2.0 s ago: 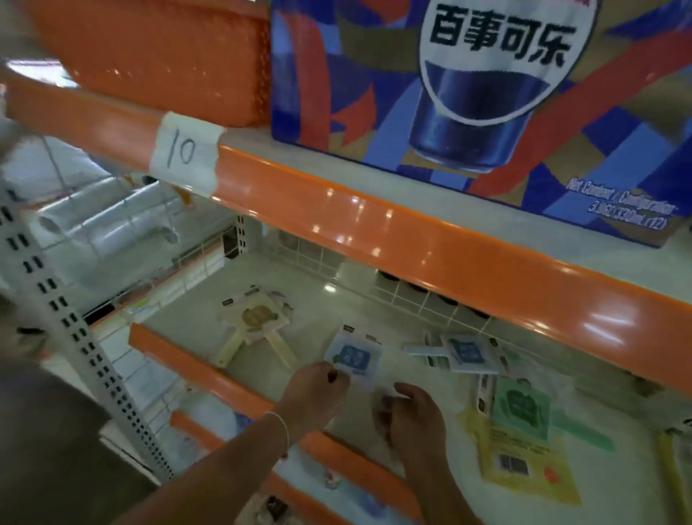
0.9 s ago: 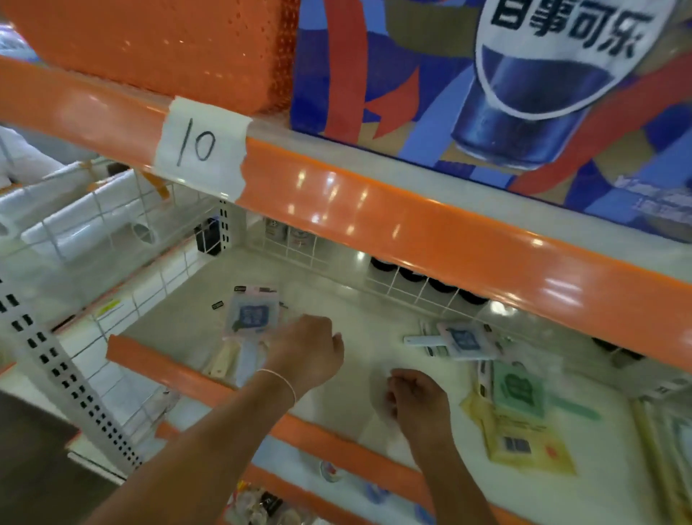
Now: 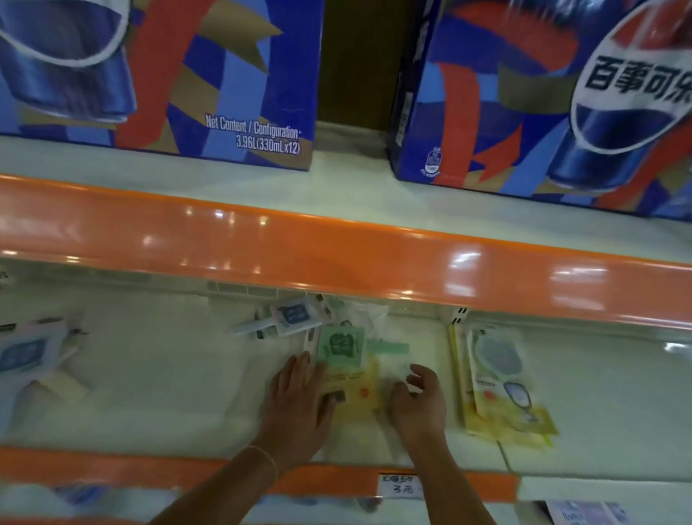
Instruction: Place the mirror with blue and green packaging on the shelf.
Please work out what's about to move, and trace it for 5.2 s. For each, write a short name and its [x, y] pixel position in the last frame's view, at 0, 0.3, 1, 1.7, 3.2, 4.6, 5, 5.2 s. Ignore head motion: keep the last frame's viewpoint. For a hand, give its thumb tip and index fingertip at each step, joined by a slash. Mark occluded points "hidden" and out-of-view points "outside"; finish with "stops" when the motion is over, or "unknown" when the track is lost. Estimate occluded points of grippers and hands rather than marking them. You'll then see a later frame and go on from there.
green hand mirror: [341, 345] [341, 345] [348, 355] [276, 364] [67, 332] stops
blue hand mirror: [295, 314] [295, 314] [295, 314] [295, 314] [295, 314] [280, 351] [235, 340] [175, 338]
left hand: [330, 397]/[318, 376] [331, 394]/[315, 366] [333, 393]/[312, 350] [218, 369]/[213, 351] [140, 343]/[150, 345] [273, 391]/[268, 403] [231, 385]/[216, 390] [170, 380]/[159, 385]
right hand: [401, 380]/[408, 365] [411, 365]/[420, 354] [402, 374]/[398, 371] [306, 425]/[298, 425] [229, 360]/[219, 364] [322, 371]/[315, 370] [275, 381]/[268, 374] [232, 377]/[224, 372]

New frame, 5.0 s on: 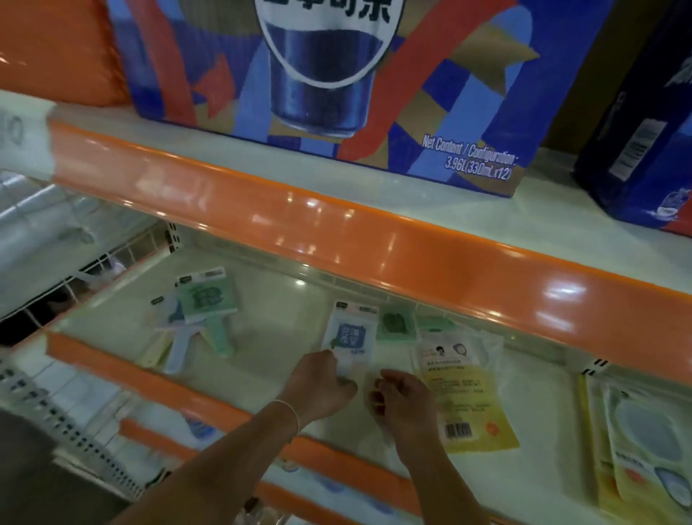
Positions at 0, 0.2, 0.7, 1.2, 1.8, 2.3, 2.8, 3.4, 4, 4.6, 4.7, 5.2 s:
blue hand mirror: [350, 336] [299, 321] [191, 291] [191, 288] [197, 288] stops
yellow mirror packet: [463, 395] [463, 395] [463, 395] [463, 395] [463, 395] [456, 388] [486, 428] [645, 446] outside outside stops
yellow mirror packet: hidden hidden hidden hidden hidden hidden [655, 434] [655, 434] [655, 434] [556, 417] [549, 413] [526, 412]
left hand: [347, 379]/[336, 381] [297, 361]/[288, 362] [188, 316]/[180, 325] [211, 301]/[201, 302] [361, 370]/[356, 365] [435, 412]/[428, 387] [437, 417]/[423, 409] [525, 458]/[512, 432] [523, 465]/[508, 439] [454, 422]/[437, 385] [459, 430]/[440, 390] [454, 418]/[449, 415]
right hand: [384, 386]/[378, 377] [345, 371]/[339, 365] [292, 345]/[284, 345] [290, 352]/[280, 349] [413, 380]/[408, 371] [462, 407]/[485, 384] [476, 436]/[476, 429] [602, 439]/[601, 435] [643, 449]/[677, 432] [502, 419]/[507, 401] [496, 413]/[502, 398] [491, 423]/[489, 426]

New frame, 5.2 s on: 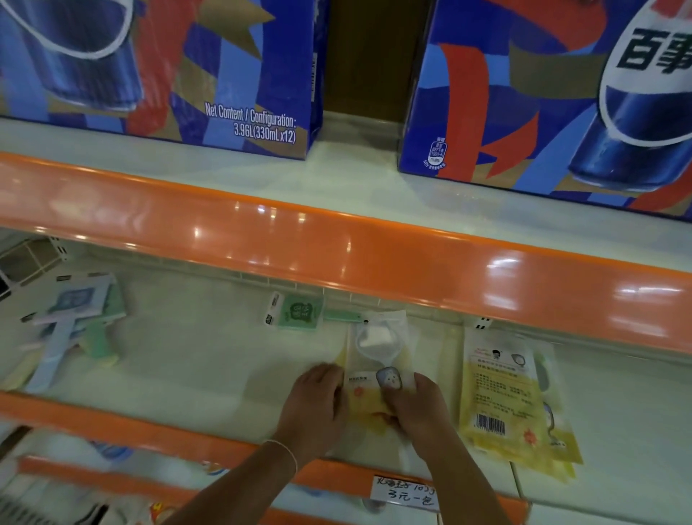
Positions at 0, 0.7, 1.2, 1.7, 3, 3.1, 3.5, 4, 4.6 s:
yellow mirror packet: [379, 366] [443, 373] [535, 398] [530, 400] [530, 400] [530, 400] [530, 400] hidden hidden
yellow mirror packet: hidden [381, 369] [381, 369] [381, 369] [379, 400] [379, 402] [446, 388] [521, 400] [527, 400]
left hand: [345, 388]/[345, 386] [361, 396]/[354, 396] [393, 408]/[382, 399] [364, 396]/[353, 385] [361, 356]/[367, 370] [365, 359]/[367, 372] [413, 349]/[426, 367] [439, 377]/[445, 386] [287, 360]/[293, 351]
right hand: [383, 387]/[384, 391] [452, 392]/[449, 397] [550, 413]/[556, 417] [439, 389]/[453, 365] [400, 421]/[396, 387] [394, 417]/[390, 402] [467, 410]/[462, 402] [565, 407]/[592, 394] [374, 367]/[375, 349]

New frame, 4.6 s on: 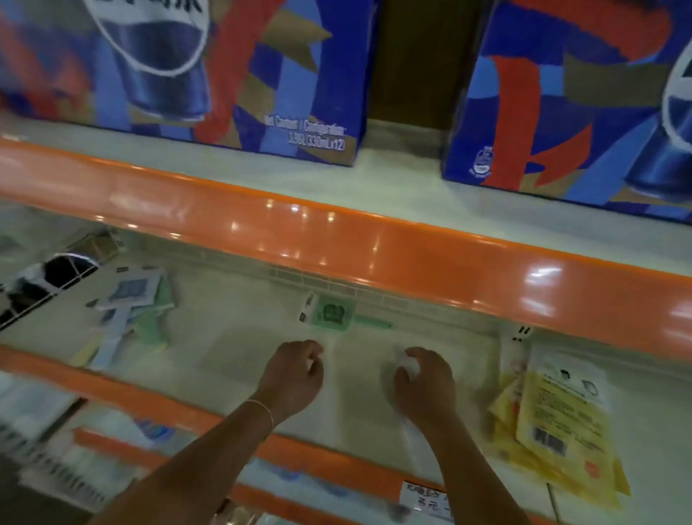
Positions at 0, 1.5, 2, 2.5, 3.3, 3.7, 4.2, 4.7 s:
green hand mirror: [162, 293] [162, 293] [162, 293] [162, 293] [162, 293] [162, 293] [223, 319] [219, 315]
blue hand mirror: [131, 288] [131, 288] [131, 288] [131, 288] hidden hidden hidden [239, 306]
green hand mirror: [333, 313] [302, 343] [246, 340] [149, 288] [108, 291] [137, 293] [209, 316] [202, 307]
bunch of cream hand mirrors: [89, 346] [89, 346] [89, 346] [89, 346] [89, 346] [101, 346] [180, 349] [151, 352]
left hand: [318, 358]/[324, 350] [265, 355]/[277, 350] [224, 341]/[230, 348] [77, 297]/[89, 290] [72, 304]/[76, 287] [116, 307]/[127, 296] [194, 324]/[194, 298] [186, 322]/[186, 298]
right hand: [402, 371]/[404, 354] [292, 376]/[304, 397] [219, 371]/[218, 386] [121, 329]/[138, 334] [162, 308]/[167, 308] [192, 315]/[200, 311] [220, 351]/[224, 344] [209, 349]/[237, 334]

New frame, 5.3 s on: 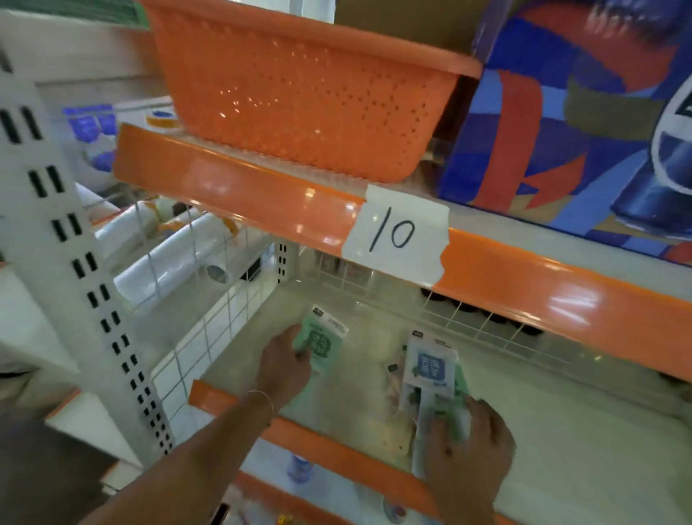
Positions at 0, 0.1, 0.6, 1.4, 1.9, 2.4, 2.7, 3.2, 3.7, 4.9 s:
green hand mirror: [460, 384] [460, 384] [460, 384] [460, 384] [460, 384] [460, 384] [460, 384] [460, 384] [445, 377] [346, 347]
blue hand mirror: [430, 367] [430, 367] [430, 367] [428, 365] [363, 356] [350, 362] [347, 365] [345, 363] [347, 354] [347, 354]
green hand mirror: [320, 343] [307, 340] stops
left hand: [307, 349]/[302, 329] [297, 348]/[288, 328] [298, 374]/[303, 370] [299, 373]/[302, 367] [301, 364]/[301, 367] [306, 366]/[303, 361] [311, 370]/[306, 358] [312, 370]/[304, 361] [326, 372]/[321, 369] [319, 343]/[320, 357]
right hand: [445, 415]/[462, 406] [398, 407]/[408, 392] [338, 393]/[339, 401] [411, 398]/[425, 393] [347, 388]/[352, 393] [344, 384]/[351, 373] [338, 383]/[345, 374] [336, 382]/[337, 377] [406, 388]/[407, 380] [368, 370]/[377, 355]

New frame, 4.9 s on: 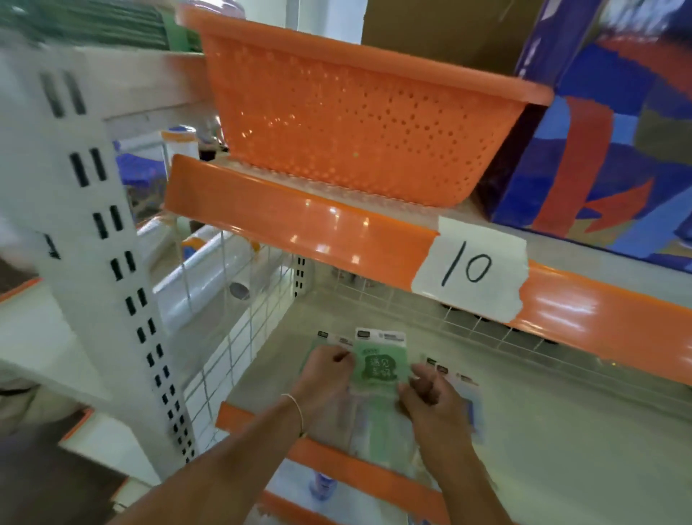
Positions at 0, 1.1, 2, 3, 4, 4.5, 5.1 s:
blue hand mirror: [468, 409] [468, 409] [468, 409] [468, 409] [468, 409] [447, 400] [467, 393]
green hand mirror: [379, 366] [325, 353] [326, 360] stops
left hand: [348, 361]/[351, 376] [304, 363]/[304, 346] [294, 371]/[295, 378] [293, 371]/[292, 371] [322, 386]/[326, 364] [381, 392]/[385, 380] [410, 383]/[422, 366]
right hand: [401, 388]/[407, 372] [338, 370]/[343, 374] [329, 386]/[335, 382] [335, 387]/[339, 376] [368, 395]/[369, 383] [422, 405]/[464, 391] [435, 392]/[461, 387]

